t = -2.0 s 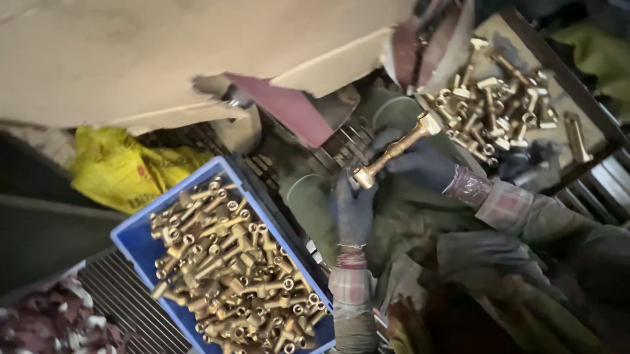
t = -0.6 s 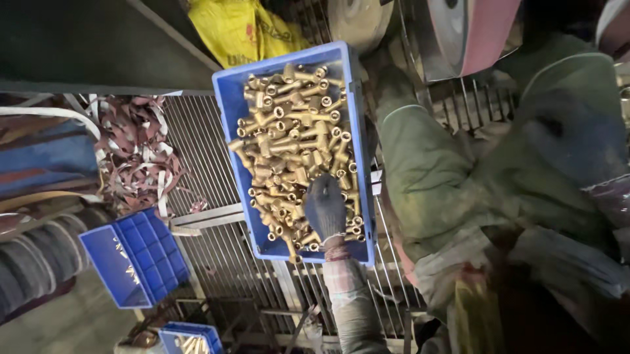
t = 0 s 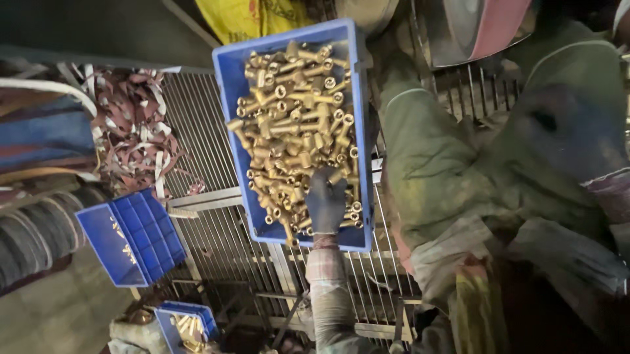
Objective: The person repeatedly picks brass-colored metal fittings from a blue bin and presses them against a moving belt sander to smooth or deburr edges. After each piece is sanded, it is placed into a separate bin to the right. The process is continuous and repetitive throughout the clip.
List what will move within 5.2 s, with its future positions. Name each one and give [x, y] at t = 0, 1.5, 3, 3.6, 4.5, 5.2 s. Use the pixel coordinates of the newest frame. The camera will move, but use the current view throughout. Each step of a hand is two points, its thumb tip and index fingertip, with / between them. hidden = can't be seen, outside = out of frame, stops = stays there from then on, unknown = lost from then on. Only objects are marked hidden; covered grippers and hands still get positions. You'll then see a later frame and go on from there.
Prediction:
brass fitting with T-shaped ends: [336, 177] [503, 127] [487, 96] [491, 108] [493, 106] [495, 104]
left hand: [344, 181]/[336, 169] [490, 105]/[494, 97] [482, 75]/[484, 71] [475, 85]/[478, 87] [479, 82]/[476, 86] [484, 75]/[486, 78]
right hand: [516, 126]/[519, 112] [482, 142]/[487, 124] [473, 85]/[471, 85] [480, 116]/[488, 115] [484, 118]/[489, 111] [482, 112]/[488, 109]

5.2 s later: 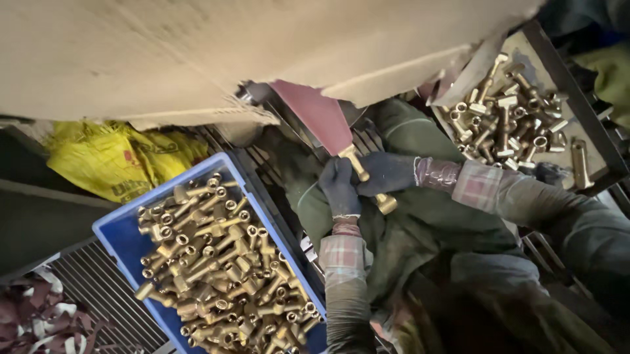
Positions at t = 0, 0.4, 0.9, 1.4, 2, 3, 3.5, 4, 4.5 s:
brass fitting with T-shaped ends: [365, 178] [364, 177] [364, 177] [410, 251] [367, 187] [362, 178] [361, 173] [363, 179] [359, 171]
left hand: [345, 160]/[348, 159] [344, 159]/[348, 163] [343, 158]/[347, 154] [378, 243]/[363, 215] [352, 174]/[351, 173] [343, 162]/[348, 162] [342, 159]/[347, 159] [343, 163]/[347, 166] [340, 158]/[346, 161]
right hand: [359, 190]/[362, 184] [357, 190]/[362, 183] [357, 188]/[359, 184] [399, 258]/[390, 242] [363, 205]/[359, 187] [357, 194]/[358, 188] [352, 188]/[357, 189] [359, 197]/[364, 190] [351, 182]/[353, 180]

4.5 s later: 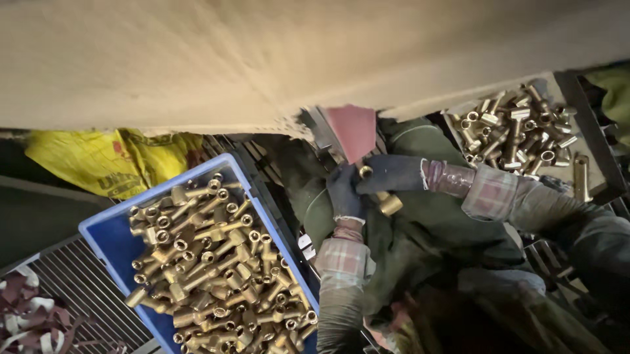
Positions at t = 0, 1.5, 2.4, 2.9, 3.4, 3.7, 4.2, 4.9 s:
brass fitting with T-shaped ends: [371, 180] [424, 237] [377, 139] [370, 126] [426, 181] [429, 205] [384, 131] [386, 135]
left hand: [351, 165]/[356, 168] [440, 286]/[410, 251] [367, 160]/[367, 165] [366, 157]/[369, 164] [391, 212]/[374, 190] [387, 232]/[392, 227] [367, 166]/[370, 165] [363, 160]/[366, 167]
right hand: [364, 192]/[364, 189] [417, 232]/[387, 222] [377, 132]/[366, 129] [370, 126]/[364, 117] [436, 176]/[405, 179] [442, 222]/[409, 211] [376, 139]/[373, 134] [376, 135]/[372, 136]

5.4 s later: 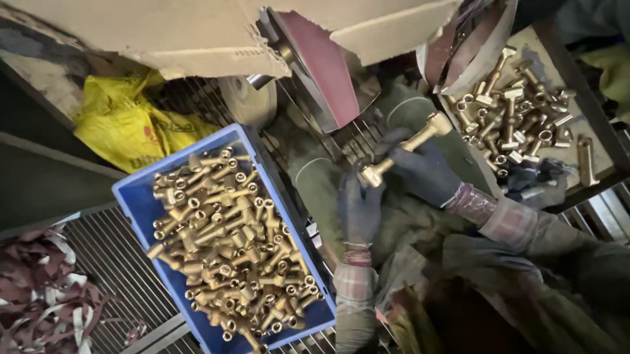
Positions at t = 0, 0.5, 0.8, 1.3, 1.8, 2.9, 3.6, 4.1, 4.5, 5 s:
brass fitting with T-shaped ends: [405, 148] [385, 168] [365, 156] [367, 157] [372, 153] [368, 154] [367, 156] [361, 145] [365, 154] [361, 151]
left hand: [378, 182]/[361, 163] [364, 169]/[361, 163] [350, 140]/[354, 137] [350, 142]/[352, 142] [356, 134]/[359, 131] [352, 137]/[356, 140] [350, 141]/[353, 146] [344, 132]/[350, 135] [347, 136]/[352, 133] [344, 138]/[351, 139]
right hand: [395, 155]/[386, 144] [375, 185]/[373, 171] [362, 167]/[363, 162] [366, 172]/[365, 167] [363, 163]/[364, 160] [363, 165]/[361, 159] [364, 170]/[363, 163] [355, 153]/[360, 155] [362, 167]/[365, 164] [357, 161]/[359, 161]

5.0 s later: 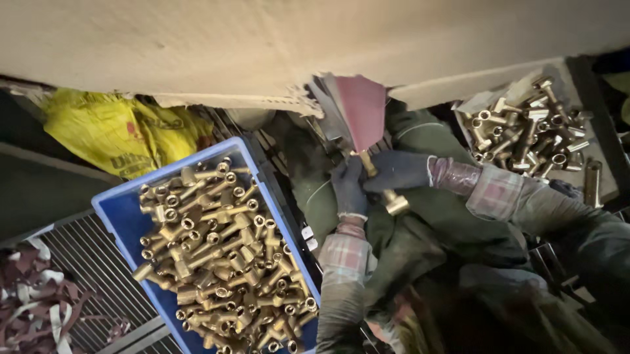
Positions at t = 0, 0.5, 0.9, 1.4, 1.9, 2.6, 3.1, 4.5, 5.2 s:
brass fitting with T-shaped ends: [374, 175] [388, 184] [409, 240] [388, 186] [379, 166] [389, 184] [381, 171] [406, 209] [400, 233]
left hand: [356, 159]/[363, 160] [364, 175]/[359, 168] [388, 218]/[377, 211] [369, 168]/[372, 168] [365, 157]/[369, 154] [367, 166]/[371, 168] [363, 155]/[369, 155] [380, 200]/[378, 192] [423, 259]/[400, 233]
right hand: [371, 188]/[372, 185] [386, 203]/[386, 199] [410, 256]/[392, 235] [381, 206]/[379, 193] [368, 176]/[363, 175] [380, 200]/[385, 190] [372, 183]/[371, 182] [401, 237]/[400, 220] [398, 253]/[374, 240]

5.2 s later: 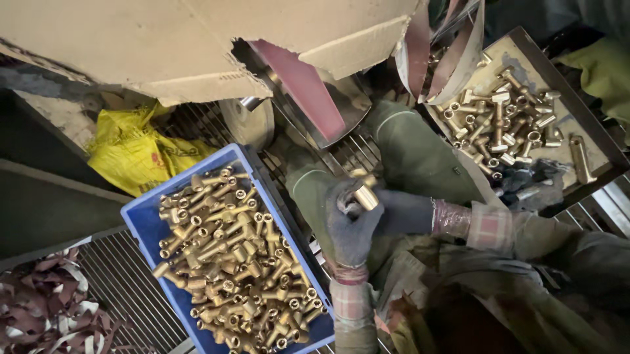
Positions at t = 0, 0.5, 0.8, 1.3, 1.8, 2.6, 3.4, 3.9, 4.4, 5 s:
brass fitting with T-shaped ends: [364, 192] [363, 116] [353, 111] [362, 114] [387, 149] [362, 113] [365, 119] [397, 136] [521, 115] hidden
left hand: [378, 203]/[354, 181] [350, 151]/[352, 146] [349, 136]/[353, 142] [348, 140]/[350, 144] [367, 184]/[355, 171] [349, 143]/[354, 146] [347, 138]/[350, 147] [374, 169]/[356, 151] [408, 169]/[403, 161] [346, 180]/[357, 177]
right hand: [370, 214]/[351, 210] [356, 129]/[357, 132] [346, 110]/[345, 108] [354, 118]/[353, 119] [386, 140]/[373, 153] [353, 120]/[357, 123] [356, 118]/[356, 123] [392, 141]/[380, 125] [499, 124]/[496, 117] [420, 140]/[419, 126]

